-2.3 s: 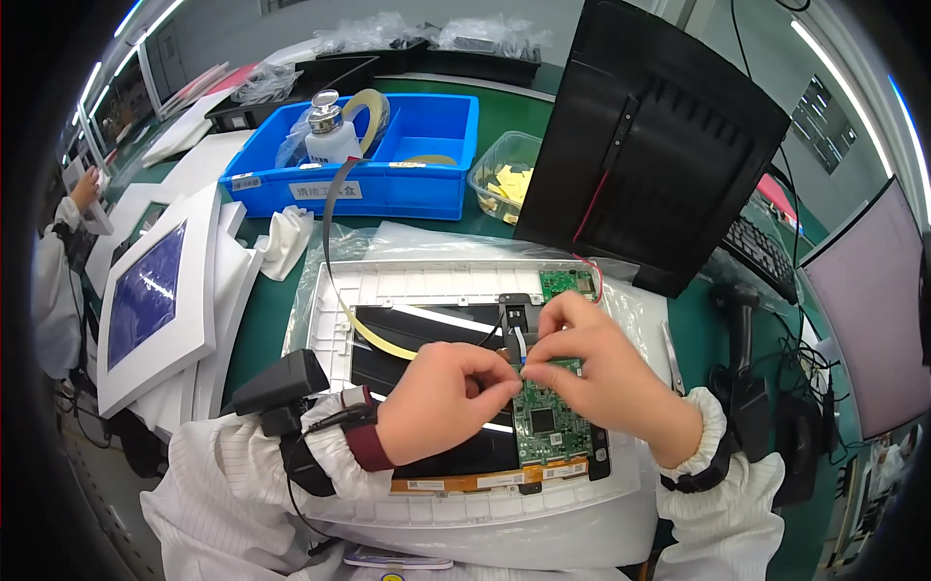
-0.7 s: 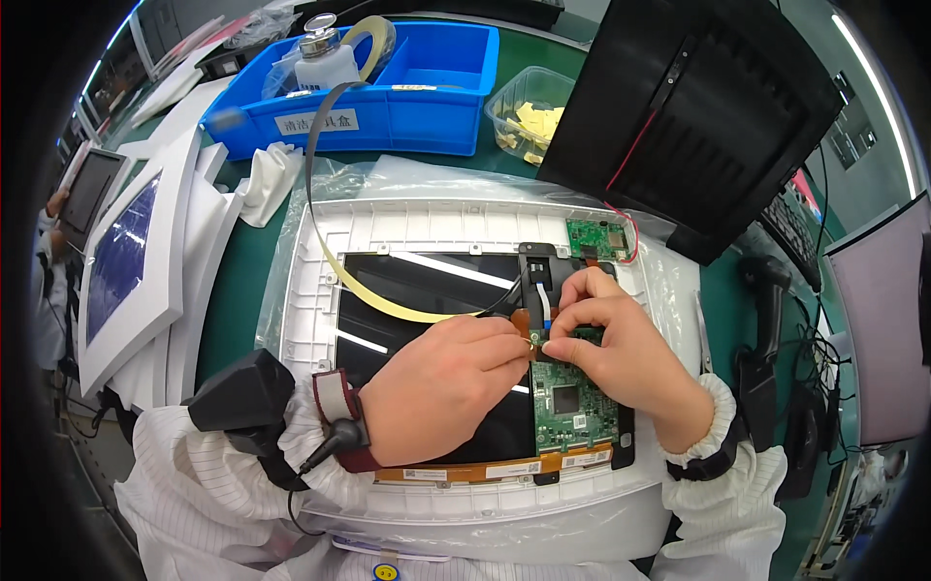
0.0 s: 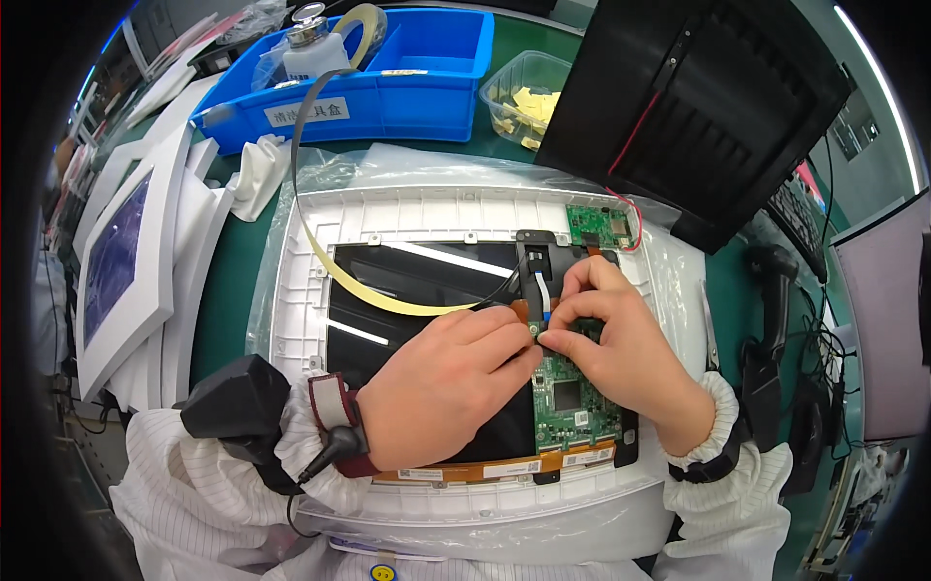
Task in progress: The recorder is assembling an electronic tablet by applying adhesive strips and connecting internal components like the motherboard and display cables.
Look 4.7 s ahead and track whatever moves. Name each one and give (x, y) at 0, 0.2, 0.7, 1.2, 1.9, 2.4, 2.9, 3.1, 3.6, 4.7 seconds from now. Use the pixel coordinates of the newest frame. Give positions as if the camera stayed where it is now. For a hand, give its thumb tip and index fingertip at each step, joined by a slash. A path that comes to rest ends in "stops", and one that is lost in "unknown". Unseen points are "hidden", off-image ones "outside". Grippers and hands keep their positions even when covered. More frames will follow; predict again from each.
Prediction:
long black tape strip with yellow backing: (308, 232) (308, 232) (308, 232) (308, 232) (293, 214) (342, 289) (378, 350) (561, 360) hidden (649, 419)
left hand: (495, 384)/(532, 355) (492, 384)/(531, 356) (490, 380)/(534, 338) (480, 378)/(523, 355) (465, 296)/(467, 287) (513, 427)/(520, 414) (521, 457)/(518, 438) (432, 300)/(434, 273) outside (559, 329)/(599, 286)
right hand: (549, 341)/(564, 335) (548, 343)/(564, 336) (585, 354)/(569, 325) (591, 389)/(566, 357) (588, 377)/(558, 347) (615, 413)/(613, 390) (680, 425)/(685, 418) (744, 398)/(748, 398) (898, 397)/(894, 400) (757, 433)/(767, 434)

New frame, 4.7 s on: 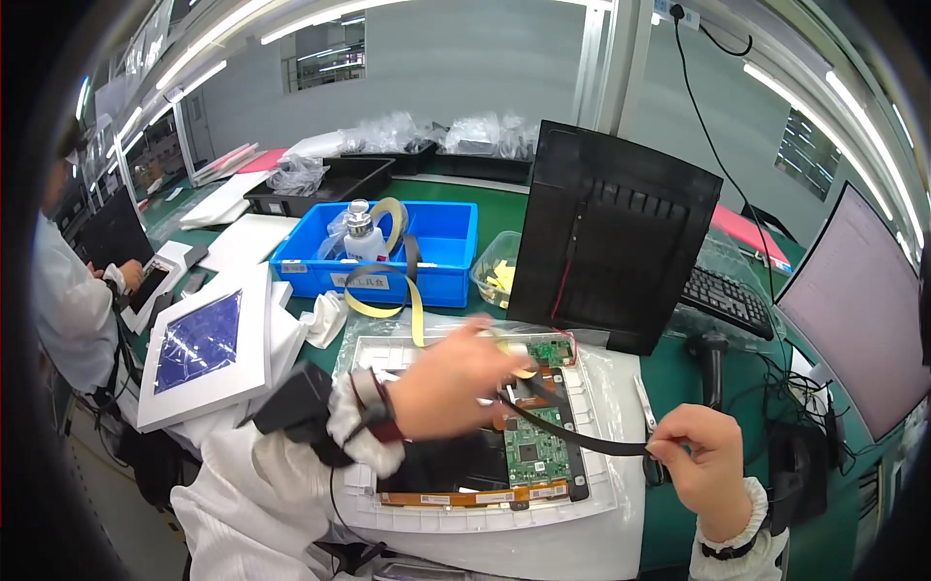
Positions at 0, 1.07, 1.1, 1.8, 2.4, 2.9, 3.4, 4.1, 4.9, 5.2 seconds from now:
long black tape strip with yellow backing: (531, 418) (349, 372) (348, 375) (376, 391) (395, 405) (392, 407) (391, 406) (369, 391) (341, 368) (345, 344)
black-handled scissors: (647, 426) (647, 426) (647, 426) (647, 426) (647, 426) (647, 426) (647, 426) (647, 426) (714, 429) (662, 499)
left hand: (510, 404)/(527, 379) (515, 482)/(511, 480) (514, 484)/(510, 482) (506, 487)/(498, 492) (500, 482)/(490, 488) (497, 483)/(488, 487) (497, 485)/(492, 488) (493, 487)/(487, 488) (533, 484)/(530, 482) (577, 484)/(573, 480)
right hand: (650, 447)/(656, 446) (576, 467)/(579, 468) (574, 469)/(576, 469) (566, 473)/(577, 470) (567, 467)/(578, 464) (570, 469)/(581, 465) (570, 470)/(581, 466) (607, 451)/(618, 448) (683, 469)/(694, 435) (627, 539)/(638, 497)

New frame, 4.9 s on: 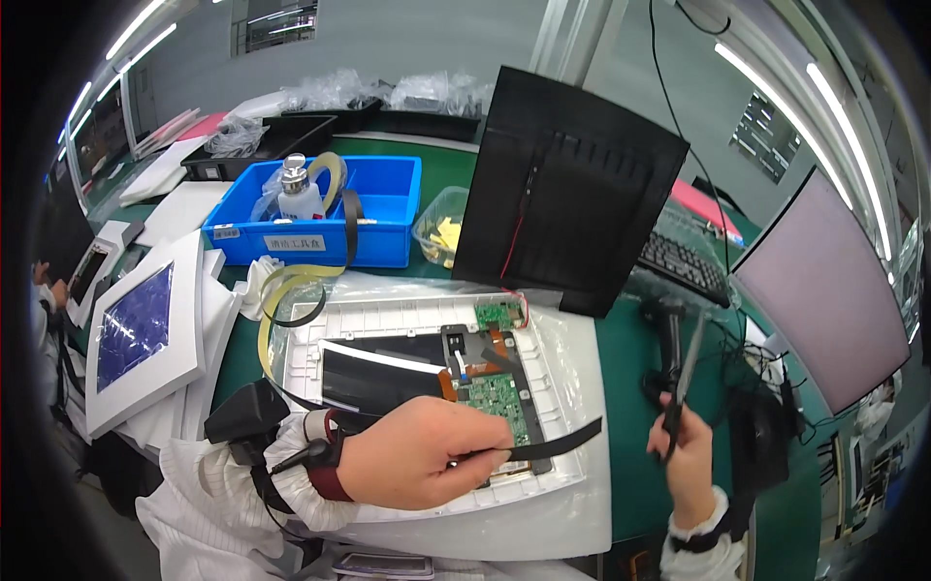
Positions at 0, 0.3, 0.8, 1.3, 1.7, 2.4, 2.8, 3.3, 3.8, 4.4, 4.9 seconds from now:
long black tape strip with yellow backing: (265, 341) (275, 310) (285, 318) (293, 323) (297, 322) (310, 317) (312, 312) (324, 275) (333, 249) (323, 272) (323, 272)
black-handled scissors: (678, 395) (632, 469) (592, 489) (585, 491) (584, 488) (584, 479) (589, 477) (648, 422) (634, 395) stops
short black tape piece: hidden hidden hidden hidden hidden hidden (586, 445) (586, 445) (586, 445) (583, 429) (497, 436)
left hand: (498, 465)/(494, 462) (552, 464)/(546, 461) (578, 465)/(567, 462) (592, 450)/(577, 449) (592, 458)/(582, 455) (599, 448)/(588, 444) (596, 444)/(585, 440) (391, 127)/(398, 129) (378, 192)/(392, 186) (406, 341)/(413, 328) (478, 455)/(476, 452)
right hand: (648, 436)/(656, 400) (600, 513)/(606, 468) (562, 540)/(582, 487) (556, 538)/(571, 494) (559, 536)/(571, 500) (558, 529)/(572, 490) (562, 523)/(576, 488) (638, 466)/(643, 445) (638, 427)/(650, 417) (592, 439)/(585, 429) (506, 446)/(505, 431)

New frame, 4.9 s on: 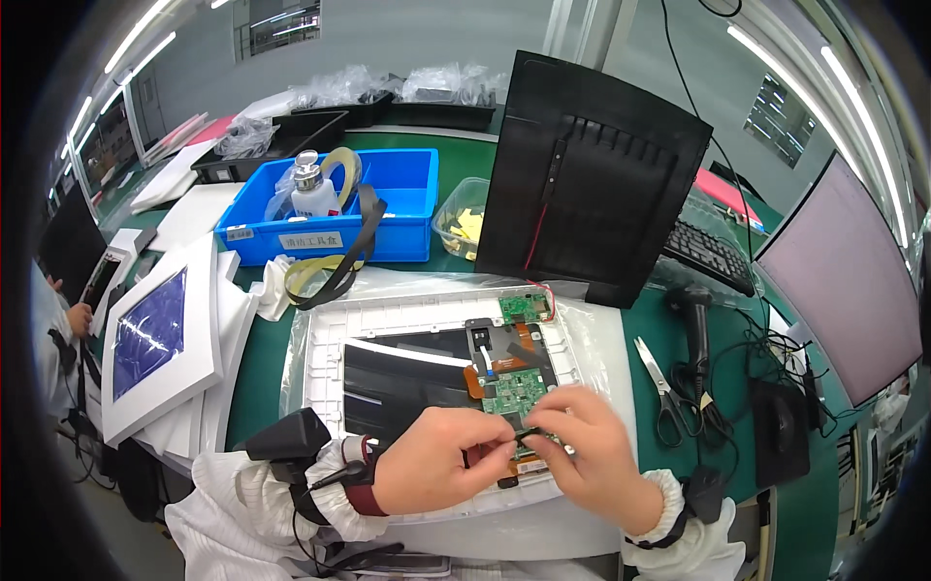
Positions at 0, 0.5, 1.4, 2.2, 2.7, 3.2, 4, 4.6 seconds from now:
short black tape piece: (525, 434) (515, 442) (497, 448) (502, 439) (504, 439) (503, 436) (513, 444) (512, 447)
left hand: (508, 455)/(505, 453) (505, 445)/(506, 434) (501, 447)/(504, 433) (495, 462)/(510, 446) stops
right hand: (536, 445)/(535, 431) (520, 453)/(516, 440) (527, 458)/(513, 453) (520, 459)/(506, 450) (521, 459)/(508, 450) (521, 458)/(507, 449) (519, 458)/(511, 454) (518, 462)/(516, 454)

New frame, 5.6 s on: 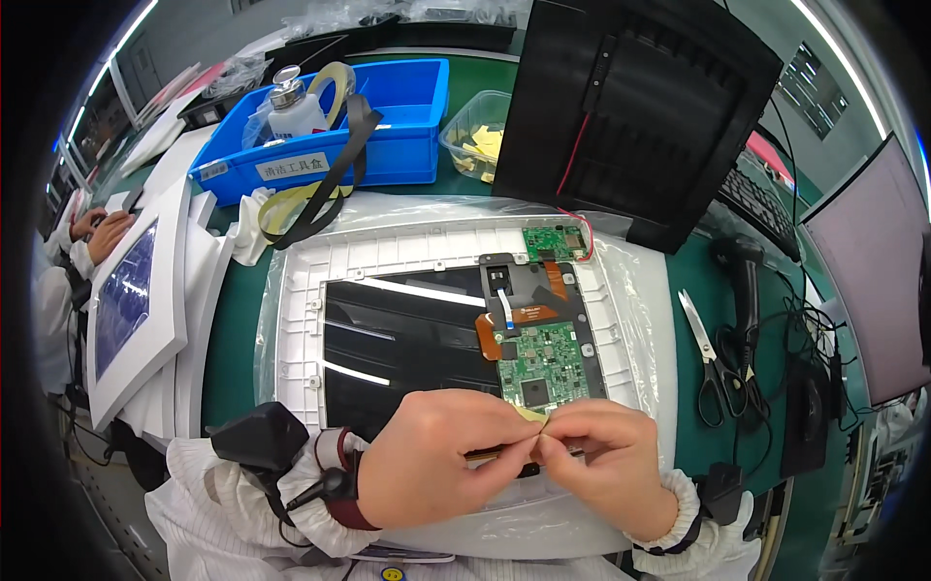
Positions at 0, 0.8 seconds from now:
short black tape piece: (531, 417) (636, 379)
yellow tape backing piece: (528, 413) (448, 81)
left hand: (521, 446)/(535, 428) (421, 75)/(427, 87)
right hand: (540, 448)/(537, 436) (636, 395)/(636, 390)

